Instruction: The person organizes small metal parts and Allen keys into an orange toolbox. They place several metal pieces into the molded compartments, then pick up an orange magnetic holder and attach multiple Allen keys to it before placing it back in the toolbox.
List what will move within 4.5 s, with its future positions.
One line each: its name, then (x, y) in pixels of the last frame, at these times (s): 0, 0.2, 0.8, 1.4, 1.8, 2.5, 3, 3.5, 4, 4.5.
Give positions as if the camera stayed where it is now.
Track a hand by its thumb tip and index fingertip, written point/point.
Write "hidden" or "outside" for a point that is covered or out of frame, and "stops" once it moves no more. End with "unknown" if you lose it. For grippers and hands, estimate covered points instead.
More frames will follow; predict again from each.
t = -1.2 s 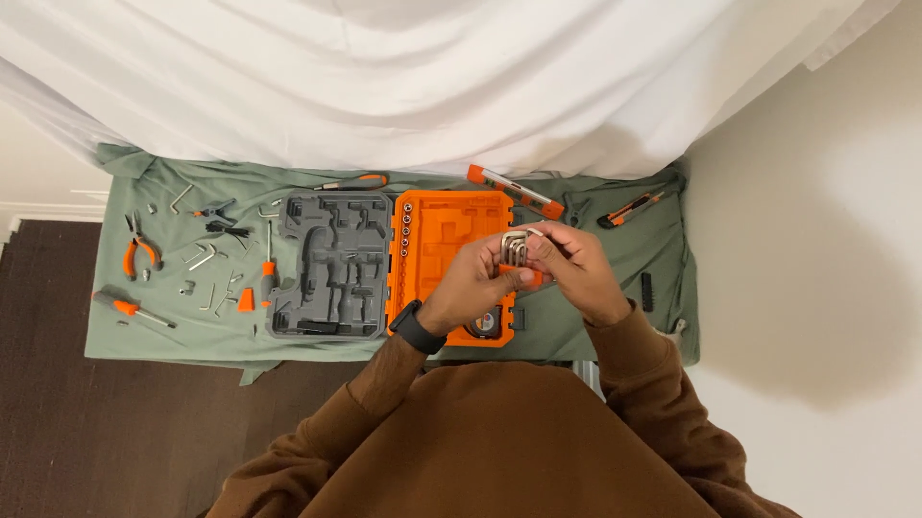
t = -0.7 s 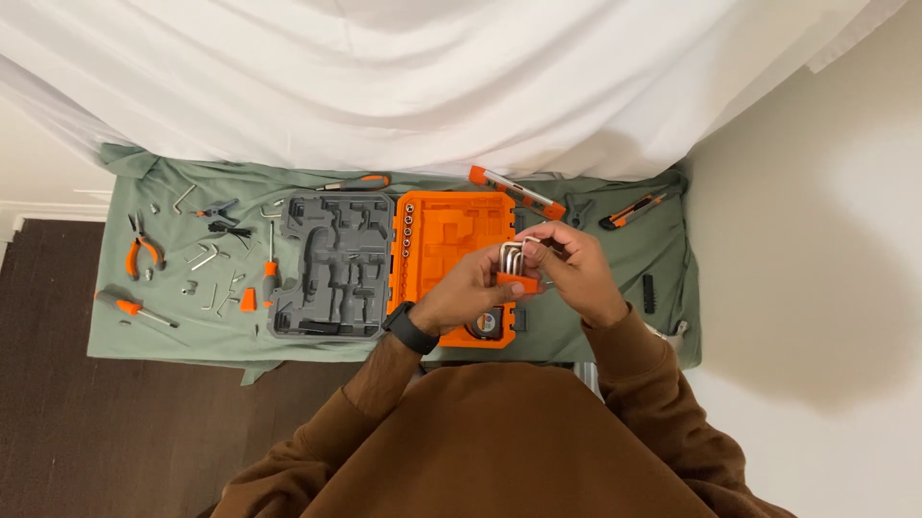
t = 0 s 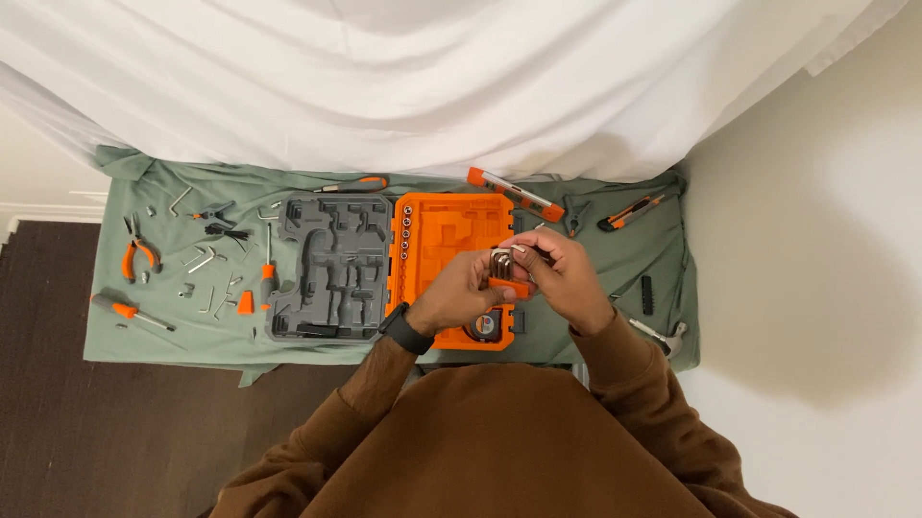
orange holder with Allen keys: (507, 281) (508, 279) (513, 267) (512, 270) (514, 272) (510, 266) (508, 263) (502, 237) stops
left hand: (526, 287)/(531, 275) (528, 283)/(532, 276) (526, 272)/(531, 257) (531, 275)/(535, 264) (533, 276)/(539, 259) (531, 267)/(534, 252) (528, 265)/(532, 251) (504, 223)/(517, 223) (516, 213)/(526, 220) (520, 216)/(522, 236)
right hand: (516, 242)/(504, 245) (516, 241)/(505, 243) (536, 233)/(522, 223) (521, 242)/(521, 240) (519, 240)/(520, 239) (512, 240)/(517, 240) (515, 236)/(516, 237) (501, 252)/(519, 223) (498, 244)/(507, 242) (494, 248)/(505, 255)

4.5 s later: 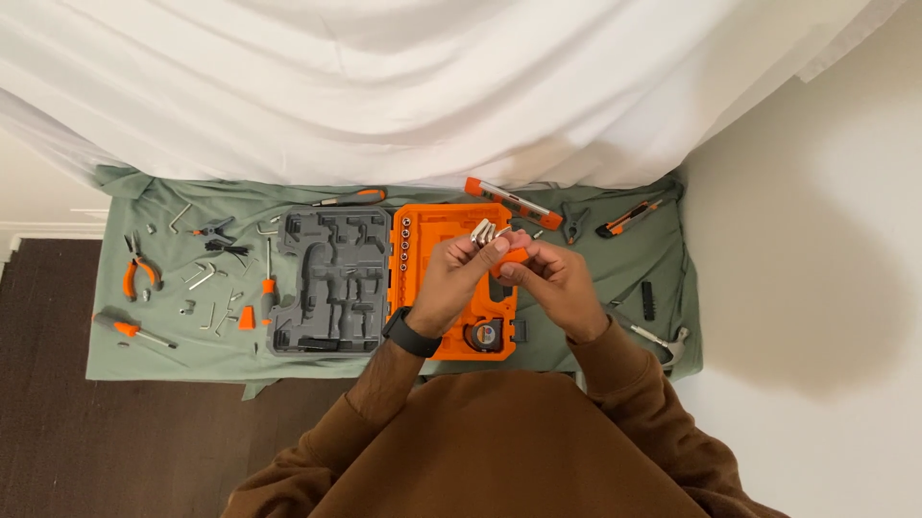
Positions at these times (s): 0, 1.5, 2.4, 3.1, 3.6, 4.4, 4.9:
orange holder with Allen keys: (504, 250) (502, 266) (485, 284) (475, 292) (477, 292) (460, 246) (467, 233)
small silver Allen key: hidden hidden (574, 268) (574, 268) (564, 272) (514, 241) (506, 213)
left hand: (516, 233)/(518, 252) (507, 236)/(521, 248) (489, 281)/(492, 265) (480, 288)/(480, 275) (482, 290)/(484, 275) (480, 253)/(484, 225) (489, 238)/(494, 209)
right hand: (491, 263)/(503, 270) (503, 271)/(509, 283) (537, 286)/(533, 285) (567, 285)/(573, 286) (568, 279)/(573, 283) (525, 233)/(528, 228) (530, 191)/(535, 187)

